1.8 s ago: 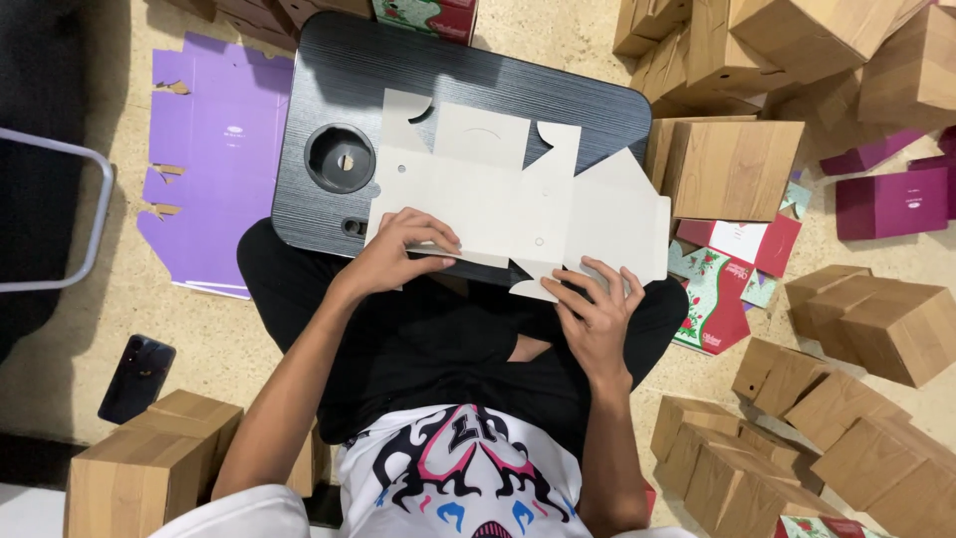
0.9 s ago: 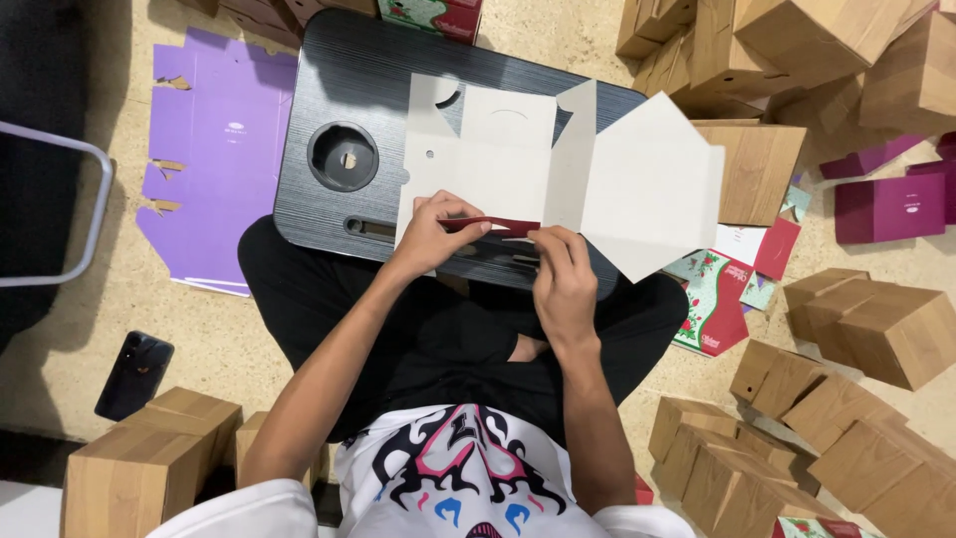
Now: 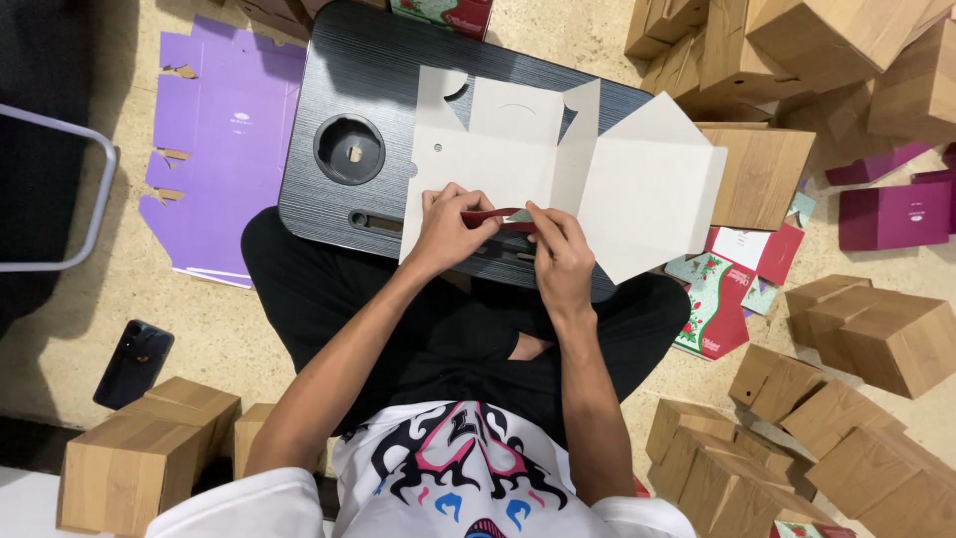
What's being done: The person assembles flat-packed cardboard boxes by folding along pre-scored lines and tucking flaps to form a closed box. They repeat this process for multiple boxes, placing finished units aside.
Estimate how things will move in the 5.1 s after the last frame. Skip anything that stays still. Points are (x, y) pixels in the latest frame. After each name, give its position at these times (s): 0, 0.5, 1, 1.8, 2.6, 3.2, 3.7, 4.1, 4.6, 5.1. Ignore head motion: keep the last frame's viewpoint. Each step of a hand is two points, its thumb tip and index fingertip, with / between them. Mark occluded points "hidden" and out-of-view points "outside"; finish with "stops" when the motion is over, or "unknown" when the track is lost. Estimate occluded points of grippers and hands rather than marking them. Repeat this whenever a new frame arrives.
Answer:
red and green floral box: (545, 176) (543, 175) (542, 174) (550, 168) (562, 167) (566, 166) (568, 166) (569, 163) (531, 148) (527, 157)
left hand: (497, 223)/(491, 222) (499, 228)/(498, 219) (510, 227)/(505, 224) (413, 247)/(417, 228) (471, 213)/(474, 211) (499, 217)/(505, 212) (490, 203)/(492, 180) (484, 210)/(490, 196) (471, 220)/(479, 214) (542, 229)/(549, 221)
right hand: (543, 222)/(529, 204) (526, 225)/(511, 205) (538, 230)/(517, 209) (527, 218)/(513, 204) (530, 220)/(511, 205) (527, 220)/(509, 209) (513, 220)/(505, 209) (505, 222)/(513, 225) (557, 222)/(538, 206) (506, 267)/(516, 259)

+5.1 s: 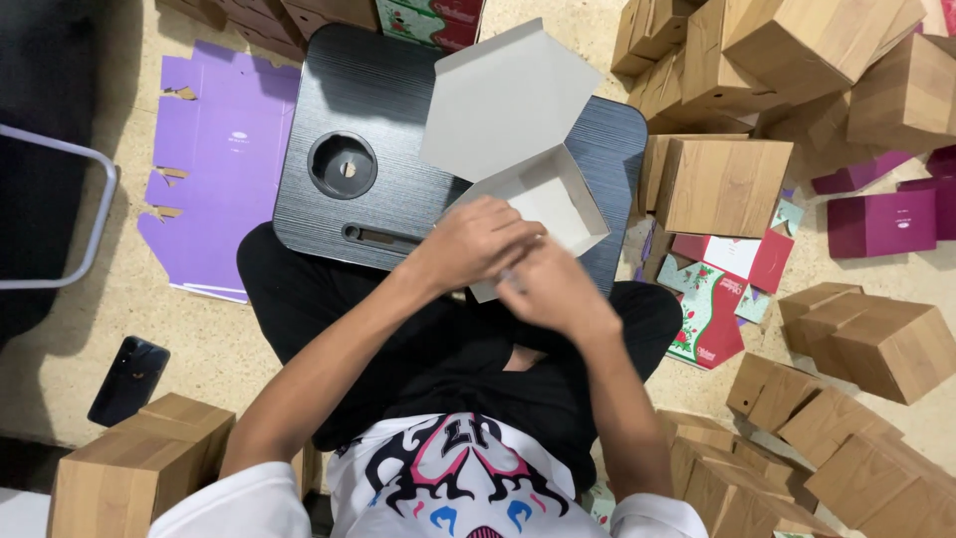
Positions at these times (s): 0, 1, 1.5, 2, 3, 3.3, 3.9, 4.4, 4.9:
red and green floral box: (515, 172) (478, 172) (472, 173) (471, 178) (474, 174) (475, 175) (470, 176) (475, 176) (474, 184)
left hand: (531, 240)/(537, 233) (462, 254)/(487, 238) (497, 253)/(498, 239) (491, 230)/(497, 222) (503, 233)/(500, 222) (502, 234)/(500, 222) (506, 238)/(511, 224) (512, 245)/(548, 216) (449, 289)/(475, 260)
right hand: (498, 278)/(507, 271) (511, 287)/(515, 245) (527, 257)/(520, 240) (578, 272)/(556, 271) (562, 243)/(549, 229) (555, 242)/(542, 231) (548, 243)/(538, 236) (534, 242)/(541, 244) (535, 235)/(540, 245)

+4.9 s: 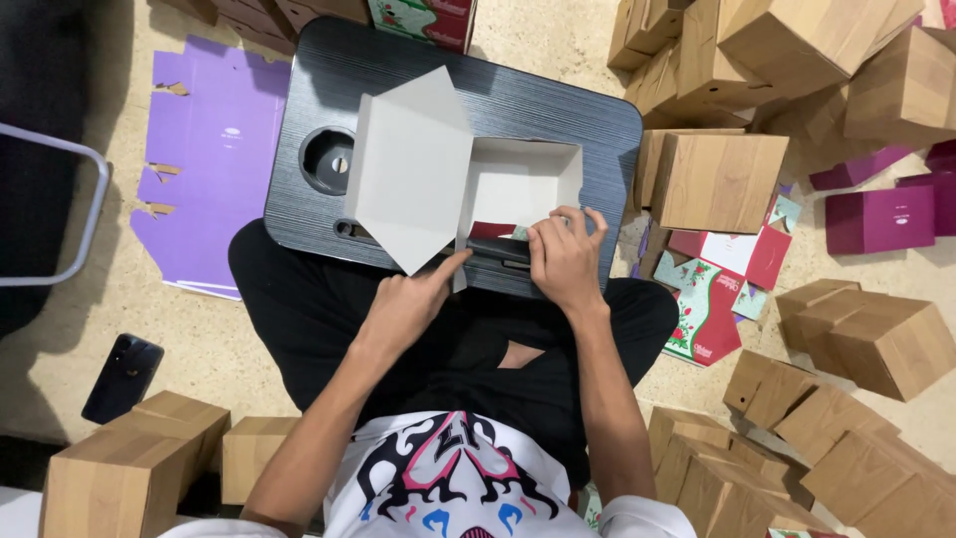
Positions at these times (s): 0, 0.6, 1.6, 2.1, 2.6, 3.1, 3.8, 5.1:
red and green floral box: (466, 176) (459, 176) (483, 154) (511, 156) (524, 148) (527, 140) (525, 170) (526, 179)
left hand: (441, 283)/(466, 253) (476, 239)/(480, 229) (473, 216)/(478, 191) (465, 195)/(469, 148) (472, 166)/(456, 115) (465, 152)/(456, 117) (460, 150)/(460, 101) (491, 228)/(493, 185)
right hand: (528, 229)/(534, 239) (522, 234)/(525, 241) (477, 269)/(475, 237) (577, 194)/(590, 177) (565, 191)/(577, 174) (579, 178)/(602, 148) (634, 164)/(633, 125) (549, 235)/(564, 204)

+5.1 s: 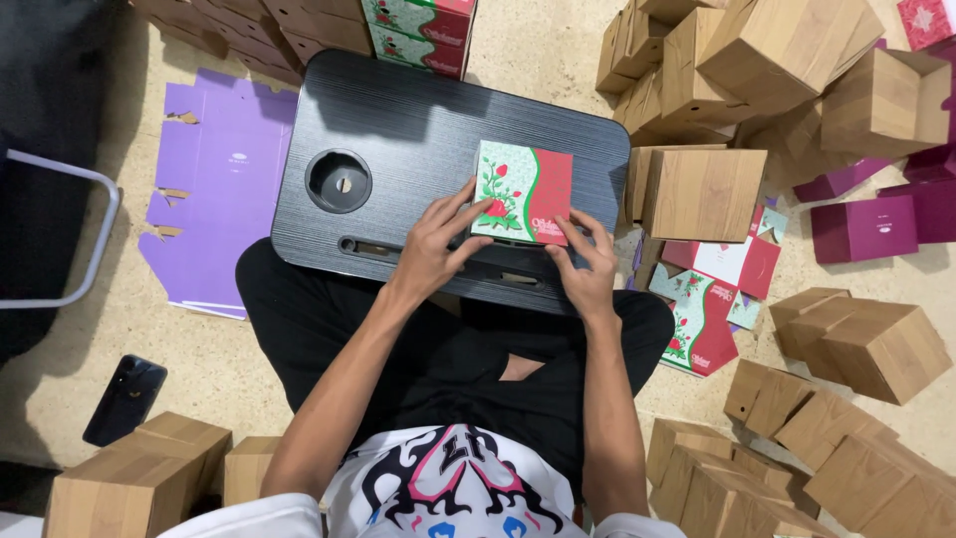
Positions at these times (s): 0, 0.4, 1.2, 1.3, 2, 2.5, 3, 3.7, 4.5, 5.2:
red and green floral box: (523, 193) (522, 191) (522, 189) (521, 189) (494, 185) (505, 56) outside outside outside outside
left hand: (491, 240)/(492, 199) (488, 237)/(491, 208) (471, 212)/(476, 172) (470, 213)/(475, 173) (435, 210)/(442, 168) (413, 207)/(417, 176) (434, 218)/(441, 204) (436, 218)/(442, 211) stops
right hand: (547, 246)/(560, 216) (550, 245)/(551, 225) (560, 197)/(565, 169) (560, 196)/(567, 167) (538, 232)/(540, 193) (580, 106)/(540, 102) outside outside (461, 5)/outside outside

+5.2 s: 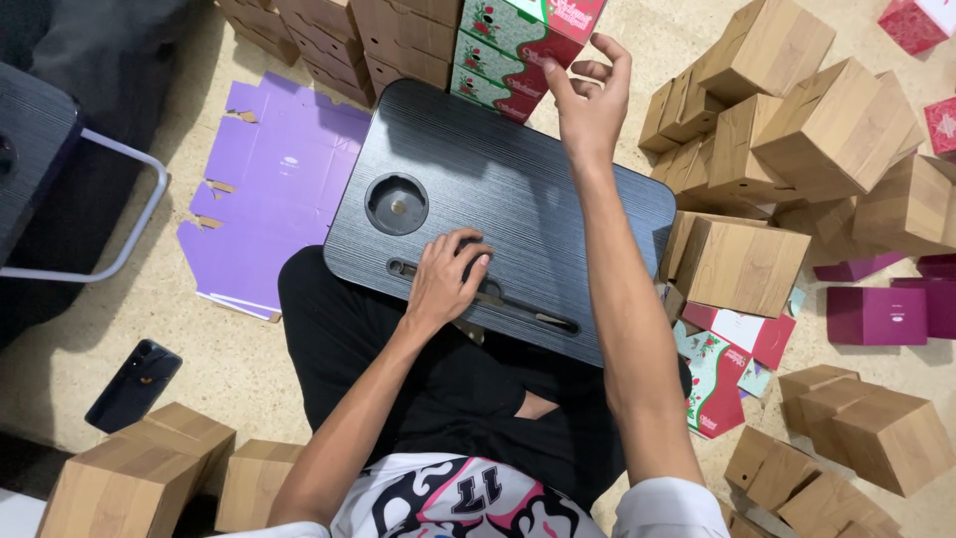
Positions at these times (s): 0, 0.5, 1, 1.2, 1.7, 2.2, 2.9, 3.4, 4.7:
flat floral cardboard box blanks: (729, 353) (729, 353) (729, 353) (729, 353) (749, 347) (745, 355) (742, 355) (738, 354) (731, 358)
left hand: (485, 257)/(488, 252) (490, 259)/(492, 256) (506, 260)/(509, 260) (502, 267)/(503, 268) stops
right hand: (551, 63)/(592, 41) (612, 245)/(619, 238) (727, 397)/(726, 402) (705, 399)/(707, 414) (696, 397)/(729, 430) (686, 405)/(722, 433) (690, 410)/(728, 438) (718, 428)/(719, 427) (685, 425)/(709, 446)

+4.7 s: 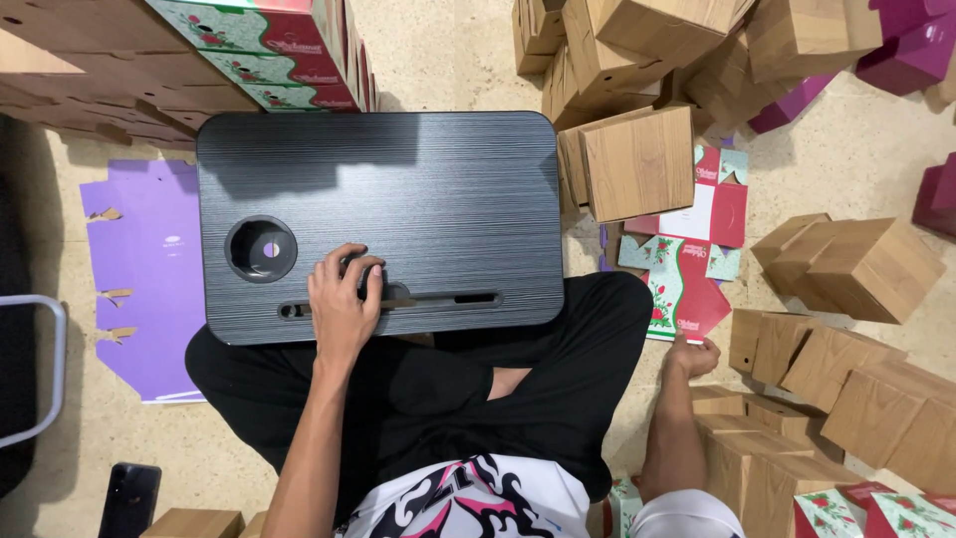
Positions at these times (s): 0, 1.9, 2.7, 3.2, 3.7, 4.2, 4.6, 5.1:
flat floral cardboard box blanks: (687, 247) (784, 241) (628, 268) (497, 291) (468, 301) (471, 304) (465, 293) (432, 293)
left hand: (376, 268)/(378, 265) (375, 267)/(377, 260) (516, 395)/(519, 307) (462, 354)/(456, 316) (411, 286)/(416, 252) (442, 282)/(441, 247) (411, 266)/(424, 240) (318, 300)/(362, 226)
right hand: (678, 327)/(707, 337) outside unknown

